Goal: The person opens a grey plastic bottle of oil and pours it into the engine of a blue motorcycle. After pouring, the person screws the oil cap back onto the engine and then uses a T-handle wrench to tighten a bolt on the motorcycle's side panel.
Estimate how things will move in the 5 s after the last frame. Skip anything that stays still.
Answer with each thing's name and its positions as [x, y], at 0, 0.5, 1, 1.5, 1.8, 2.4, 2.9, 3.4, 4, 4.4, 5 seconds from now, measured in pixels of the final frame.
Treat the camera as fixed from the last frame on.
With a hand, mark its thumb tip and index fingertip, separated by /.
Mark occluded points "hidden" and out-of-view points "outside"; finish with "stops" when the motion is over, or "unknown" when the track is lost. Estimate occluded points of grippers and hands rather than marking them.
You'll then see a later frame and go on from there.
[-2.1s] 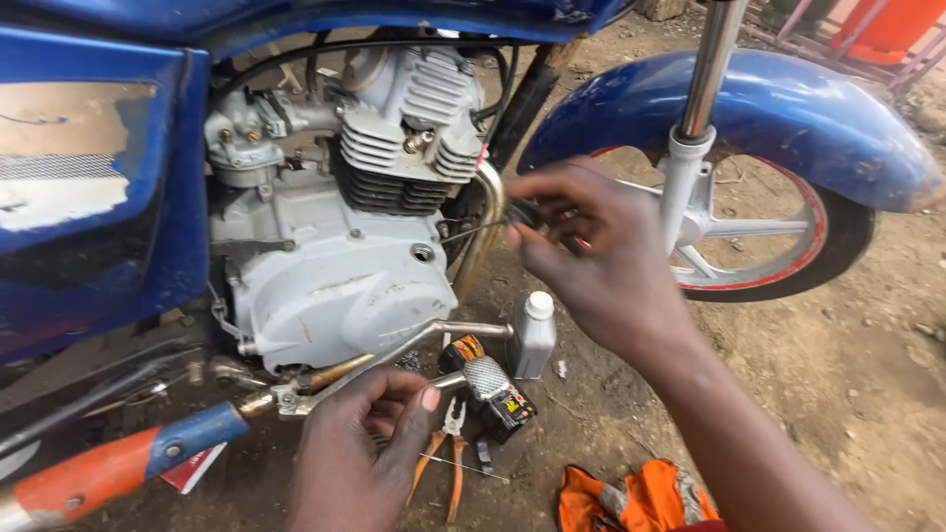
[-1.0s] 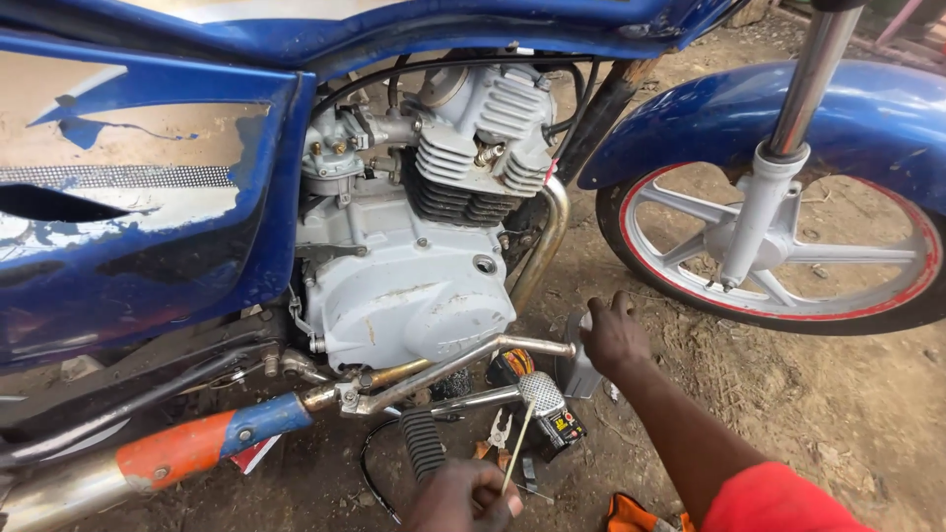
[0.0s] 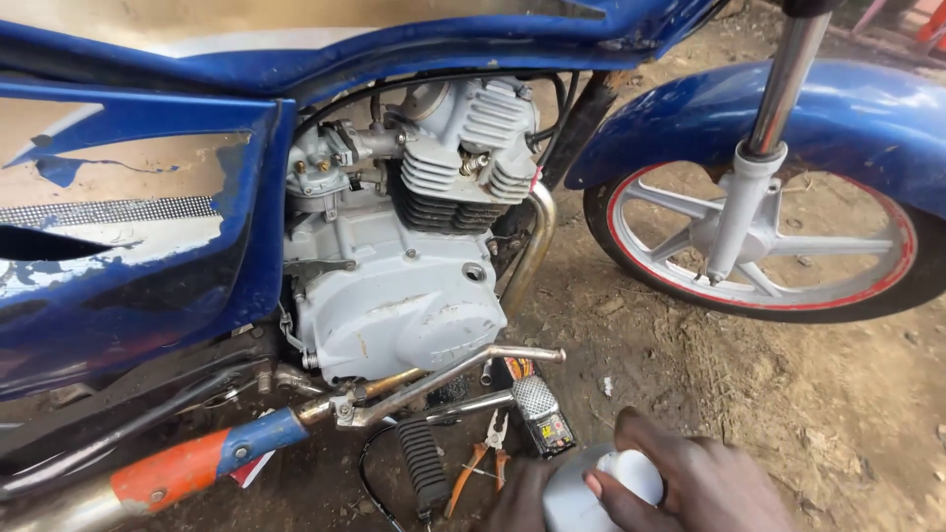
grey plastic oil bottle: [591, 495] [541, 509] [530, 505] [536, 522] [530, 513] [514, 507] [513, 504] [508, 498] [523, 514] outside outside
white bottle cap: [633, 476] [588, 488] [583, 494] [614, 475] [645, 442] [702, 381] stops
foil bottle seal: hidden hidden hidden [580, 500] [577, 486] [551, 471] [554, 468] [547, 463] [558, 499] [563, 518] outside
left hand: [612, 488]/[590, 479] [559, 530]/[538, 470] outside/[514, 467] outside/[527, 485] outside/[522, 477] outside/[515, 470] outside/[516, 469] outside/[511, 462] outside/[523, 478] outside/[496, 488] [448, 525]/outside
right hand: [594, 484]/[626, 466] [579, 525]/[567, 492] [601, 519]/[549, 508] [608, 488]/[585, 466] [575, 528]/[573, 492] [557, 511]/[556, 494] [556, 501]/[565, 498] [539, 489]/[556, 492] [536, 511]/[543, 456] [565, 505]/[562, 510] [528, 499]/[518, 494]

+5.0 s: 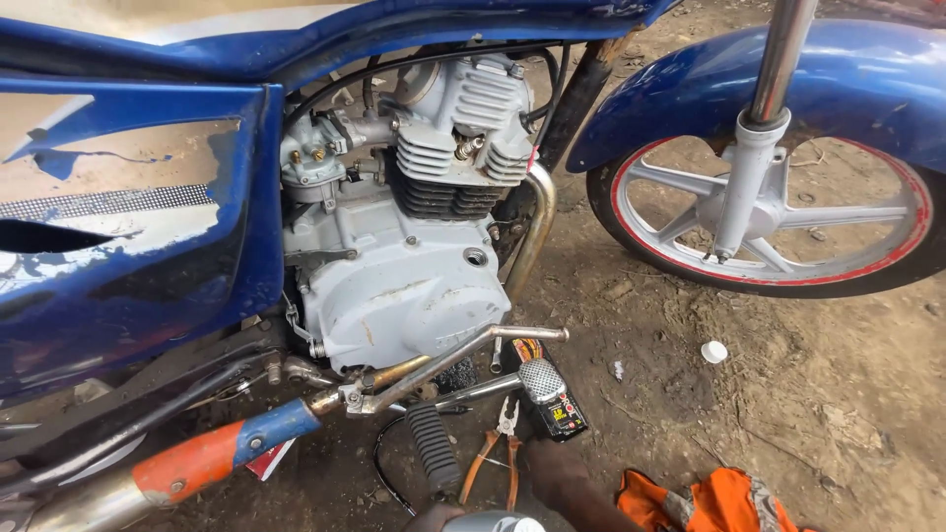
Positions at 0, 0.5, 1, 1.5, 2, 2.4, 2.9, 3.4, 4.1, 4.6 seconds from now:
grey plastic oil bottle: [488, 525] [525, 491] [508, 479] [489, 483] [507, 489] [502, 485] [501, 488] [509, 490] [503, 504] outside
thin metal wire with spring end: hidden [684, 354] [614, 387] [623, 416] [638, 412] [634, 375] [610, 390] [612, 405] [641, 350] hidden
foil bottle seal: [525, 526] [565, 468] [540, 438] [522, 434] [538, 441] [532, 433] [534, 439] [549, 442] [555, 472] [573, 529]
left hand: [465, 504]/[464, 513] [496, 450]/[501, 459] [482, 437]/[479, 452] outside/[479, 444] outside/[493, 454] outside/[495, 448] outside/[490, 446] outside/[493, 453] outside/[497, 465] outside/[508, 496]
right hand: [542, 475]/[532, 472] [632, 407]/[631, 404] [550, 440]/[553, 432] [538, 453]/[546, 455] [580, 451]/[578, 457] [550, 445]/[568, 449] [549, 456]/[568, 468] [564, 441]/[580, 450] [603, 435]/[623, 434] outside/[578, 528]

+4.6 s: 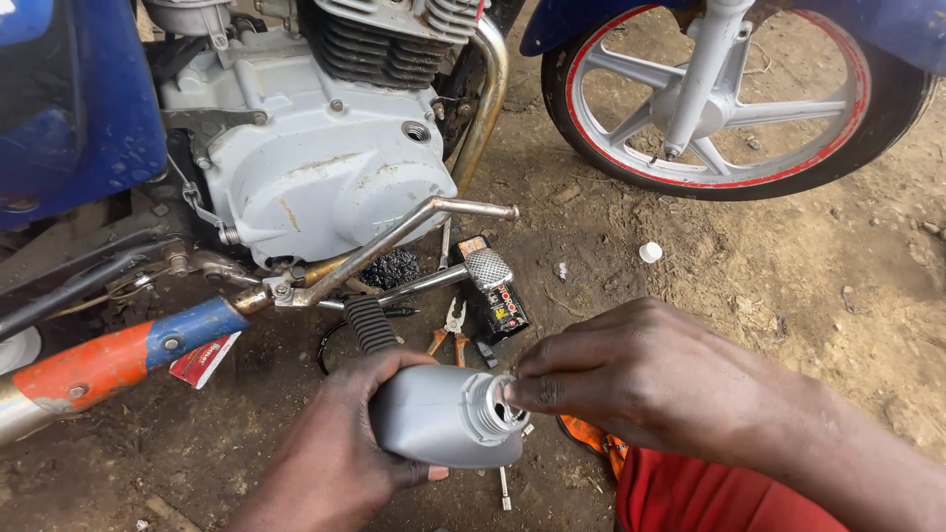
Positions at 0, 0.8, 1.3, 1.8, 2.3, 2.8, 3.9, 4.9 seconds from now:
grey plastic oil bottle: [443, 418] [452, 426] [461, 430] [468, 427] [461, 419] [453, 401] [441, 375] [545, 289]
foil bottle seal: [506, 399] [511, 404] [516, 383] [513, 362] [505, 378] [495, 363] [526, 404] [526, 404]
left hand: [449, 480]/[444, 379] [461, 488]/[456, 394] [467, 490]/[463, 400] [469, 489]/[463, 384] [463, 477]/[460, 374] [468, 455]/[445, 354] [466, 430]/[423, 338] [454, 198]/[421, 138]
right hand: [542, 401]/[510, 394] [529, 393]/[535, 397] [518, 373]/[544, 384] [512, 351]/[524, 349] [515, 364]/[484, 345] [503, 348]/[490, 353] [500, 340]/[495, 344] [547, 347]/[556, 248]

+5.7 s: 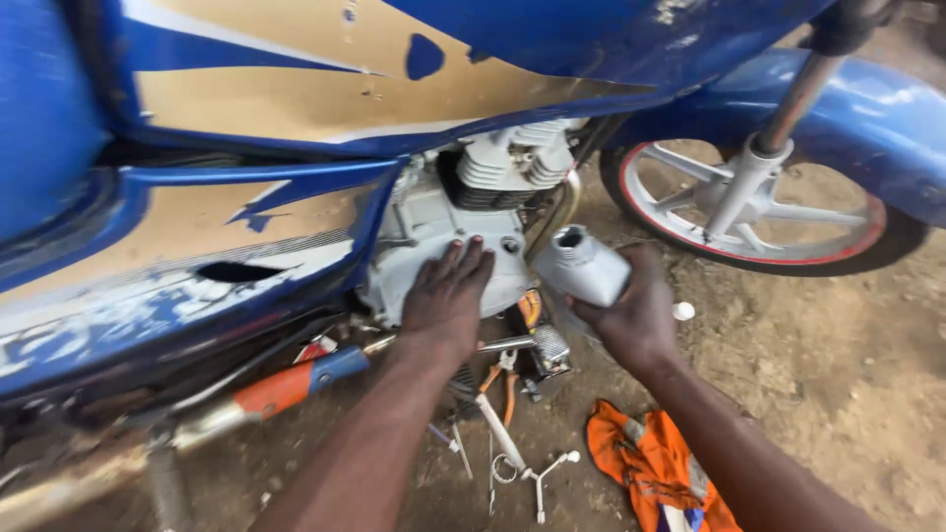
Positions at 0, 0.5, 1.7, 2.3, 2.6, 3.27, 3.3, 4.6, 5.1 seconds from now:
grey plastic oil bottle: [584, 276] [556, 279] [548, 279] [560, 286] stops
left hand: [467, 348]/[478, 268] [460, 340]/[463, 289] [469, 339]/[464, 297] stops
right hand: [561, 317]/[598, 272] [548, 314]/[577, 269] [544, 310]/[543, 253] stops

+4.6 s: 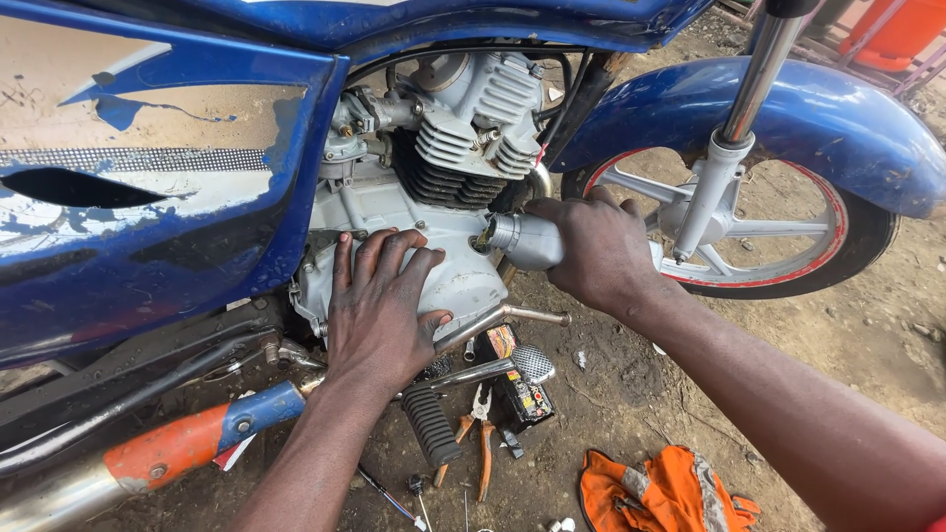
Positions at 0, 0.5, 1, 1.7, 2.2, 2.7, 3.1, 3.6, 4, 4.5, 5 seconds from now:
grey plastic oil bottle: [553, 244] [554, 242] [555, 242] [561, 241] [566, 243] [562, 242] [563, 238] [564, 236] [566, 235] stops

